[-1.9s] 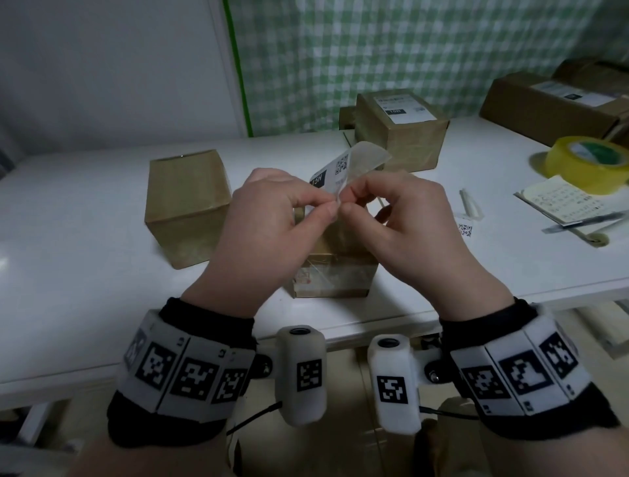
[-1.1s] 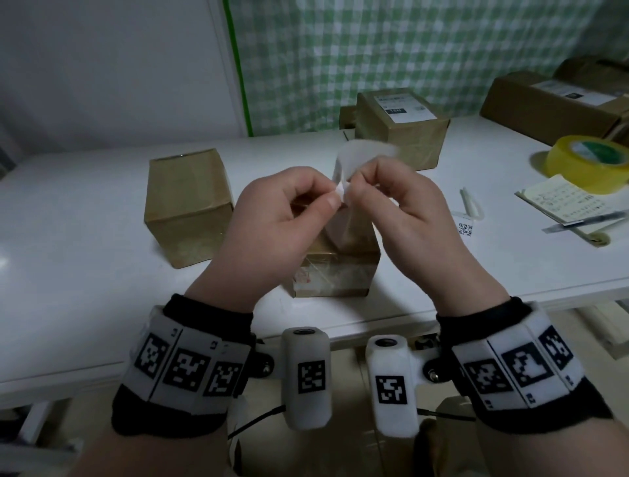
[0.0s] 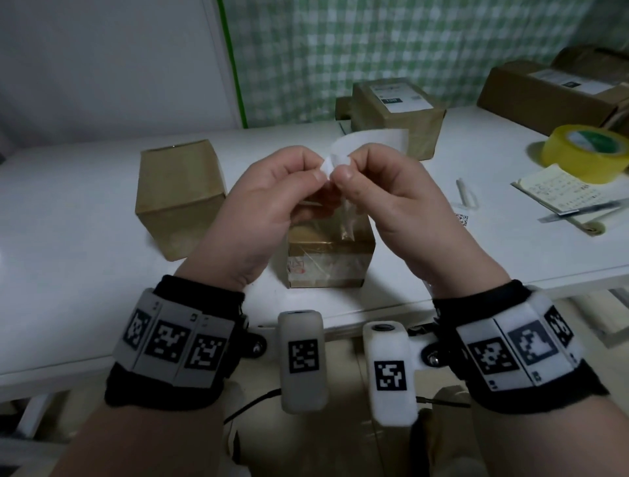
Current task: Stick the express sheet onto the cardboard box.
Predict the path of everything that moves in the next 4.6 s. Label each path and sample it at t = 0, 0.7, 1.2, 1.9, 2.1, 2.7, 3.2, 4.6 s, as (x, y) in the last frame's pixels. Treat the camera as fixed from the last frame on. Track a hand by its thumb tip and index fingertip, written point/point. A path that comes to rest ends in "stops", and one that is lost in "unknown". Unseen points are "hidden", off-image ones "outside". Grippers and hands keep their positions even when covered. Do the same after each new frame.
white express label with barcode: (359, 143) (353, 153) (344, 155) (336, 159) (332, 161) (352, 139) (365, 126) (349, 193)
curled translucent backing paper: hidden (369, 168) (365, 154) (368, 165) (374, 168) hidden hidden hidden
left hand: (325, 176)/(338, 189) (306, 151)/(312, 170) (295, 143)/(319, 150) (294, 160)/(298, 168) (285, 155)/(285, 158) (325, 194)/(314, 181) (341, 176)/(336, 157) (342, 197)/(361, 181)
right hand: (333, 171)/(341, 191) (371, 149)/(342, 151) (350, 166)/(358, 177) (371, 149)/(375, 164) (394, 149)/(406, 164) (400, 128)/(398, 161) (375, 158)/(390, 152) (348, 183)/(352, 164)

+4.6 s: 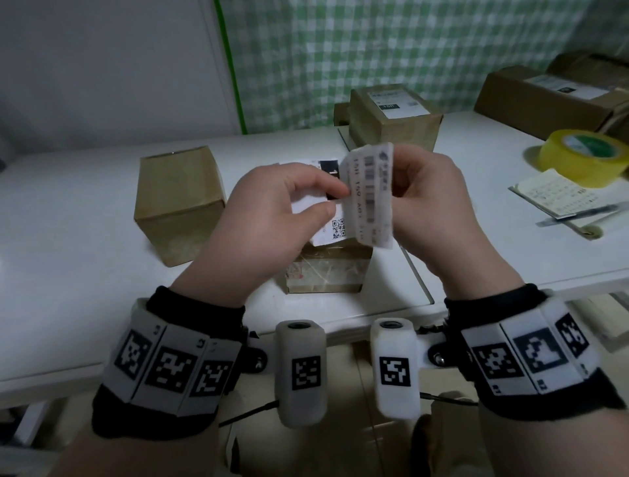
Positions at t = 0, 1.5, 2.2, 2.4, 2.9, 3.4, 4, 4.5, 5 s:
white express label with barcode: (346, 199) (310, 166) (345, 178) (349, 177) (354, 177) (338, 184) (333, 187) (331, 205) (328, 207)
curled translucent backing paper: hidden (494, 189) (496, 206) stops
left hand: (339, 202)/(357, 187) (304, 184)/(311, 143) (343, 205)/(351, 151) (344, 220)/(353, 151) (333, 224)/(350, 187) (323, 228)/(333, 170) (323, 212)/(337, 170) (306, 227)/(319, 172) (307, 228)/(315, 173)
right hand: (345, 189)/(349, 170) (504, 200)/(503, 183) (356, 213)/(388, 175) (385, 172)/(407, 159) (395, 141)/(399, 149) (363, 168)/(379, 176) (348, 187)/(357, 162) (354, 226)/(351, 159) (346, 240)/(347, 167)

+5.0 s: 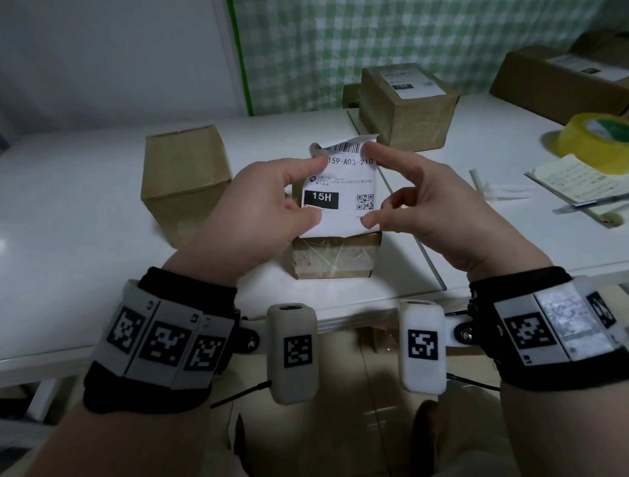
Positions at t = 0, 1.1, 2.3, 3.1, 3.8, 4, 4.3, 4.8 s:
white express label with barcode: (340, 189) (334, 200) (340, 202) (309, 217) (308, 217) (308, 217) (328, 225) (344, 231)
small cardboard box with white side stickers: (336, 248) (331, 235) (336, 229) (302, 244) (303, 246) (309, 245) (315, 253) (340, 289)
left hand: (318, 210)/(328, 152) (317, 202)/(327, 170) (350, 214)/(329, 176) (309, 265)/(289, 187) (309, 260)/(290, 183) (307, 262)/(286, 181) (349, 151)/(327, 129) (384, 218)/(346, 184)
right hand: (358, 223)/(361, 147) (339, 216)/(338, 172) (378, 120)/(354, 132) (312, 166)/(322, 142) (320, 177)/(328, 163) (347, 188)/(345, 198) (346, 203)/(350, 202) (344, 231)/(342, 236)

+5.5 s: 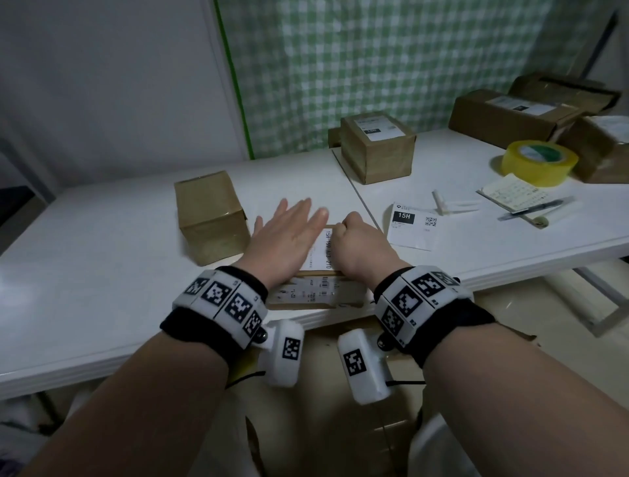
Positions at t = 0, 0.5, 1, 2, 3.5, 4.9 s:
white express label with barcode: (318, 252) (299, 249) (298, 249) (306, 253) (322, 140) (334, 135)
small cardboard box with white side stickers: (316, 272) (309, 268) (301, 271) (308, 274) (317, 143) (336, 136)
plain brown taped cardboard box: (211, 216) (211, 216) (211, 216) (211, 216) (233, 199) (320, 233)
white express label with QR code: (413, 227) (413, 227) (413, 227) (413, 227) hidden (395, 214)
left hand: (321, 206)/(316, 196) (232, 184)/(270, 186) (242, 204)/(274, 205) (290, 299)/(290, 217) (253, 172)/(237, 162) (322, 216)/(306, 184)
right hand: (342, 235)/(340, 237) (340, 227)/(337, 239) (336, 222)/(337, 237) (341, 215)/(339, 213) (335, 145)/(341, 148) (385, 211)/(384, 217)

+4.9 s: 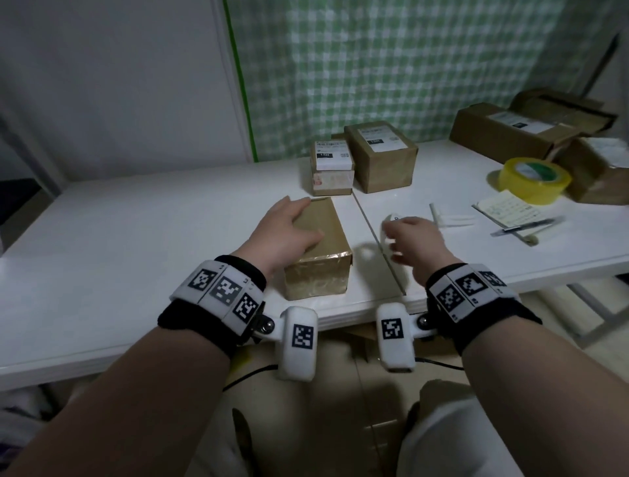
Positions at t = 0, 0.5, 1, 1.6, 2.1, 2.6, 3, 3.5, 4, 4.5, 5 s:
plain brown taped cardboard box: (318, 248) (322, 246) (328, 261) stops
white express label with QR code: (391, 226) (400, 229) (343, 194) (330, 193) (344, 202) (347, 213) (346, 211) (346, 209) (351, 192) (349, 198) (341, 191)
left hand: (321, 229)/(308, 196) (356, 252)/(349, 224) (328, 205)/(331, 169) (314, 206)/(318, 167) (339, 210)/(342, 195) (347, 211)/(353, 206) (344, 206)/(348, 206) (337, 193)/(344, 204) (325, 186)/(339, 191) (350, 201)/(352, 211) (335, 194)/(327, 171)
right hand: (382, 225)/(381, 230) (408, 243)/(406, 229) (371, 208)/(373, 189) (360, 224)/(360, 226) (356, 218)/(356, 220) (347, 217)/(347, 223) (345, 219)/(345, 223) (354, 202)/(351, 213) (357, 188)/(362, 205) (360, 172)/(354, 189) (350, 192)/(354, 205)

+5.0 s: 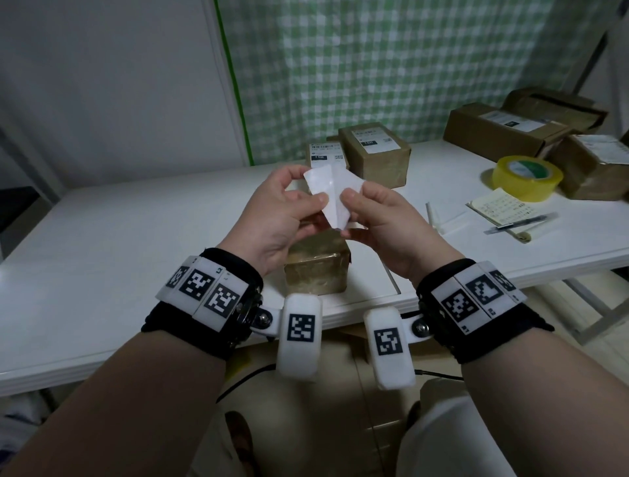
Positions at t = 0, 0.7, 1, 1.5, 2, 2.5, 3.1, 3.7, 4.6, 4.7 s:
white express label with QR code: (332, 192) (331, 195) (333, 201) (328, 200) (334, 197) (330, 196) (328, 190) (338, 194) (332, 183) (321, 161)
translucent backing paper sheet: hidden hidden (354, 200) (353, 198) (355, 192) (359, 193) (358, 187) (367, 201) (404, 193) (415, 201)
left hand: (326, 195)/(318, 173) (330, 195)/(329, 171) (316, 211)/(323, 177) (306, 214)/(292, 160) (330, 198)/(338, 198) (311, 197)/(324, 188) (314, 193)/(329, 186) (313, 188)/(328, 182) (310, 174)/(322, 168) (307, 169)/(317, 163)
right hand: (342, 193)/(345, 206) (340, 200)/(336, 175) (361, 207)/(353, 181) (347, 201)/(363, 180) (334, 195)/(336, 189) (358, 180)/(347, 178) (344, 180)/(339, 180) (357, 183)/(351, 176) (413, 191)/(418, 192) (426, 199)/(433, 204)

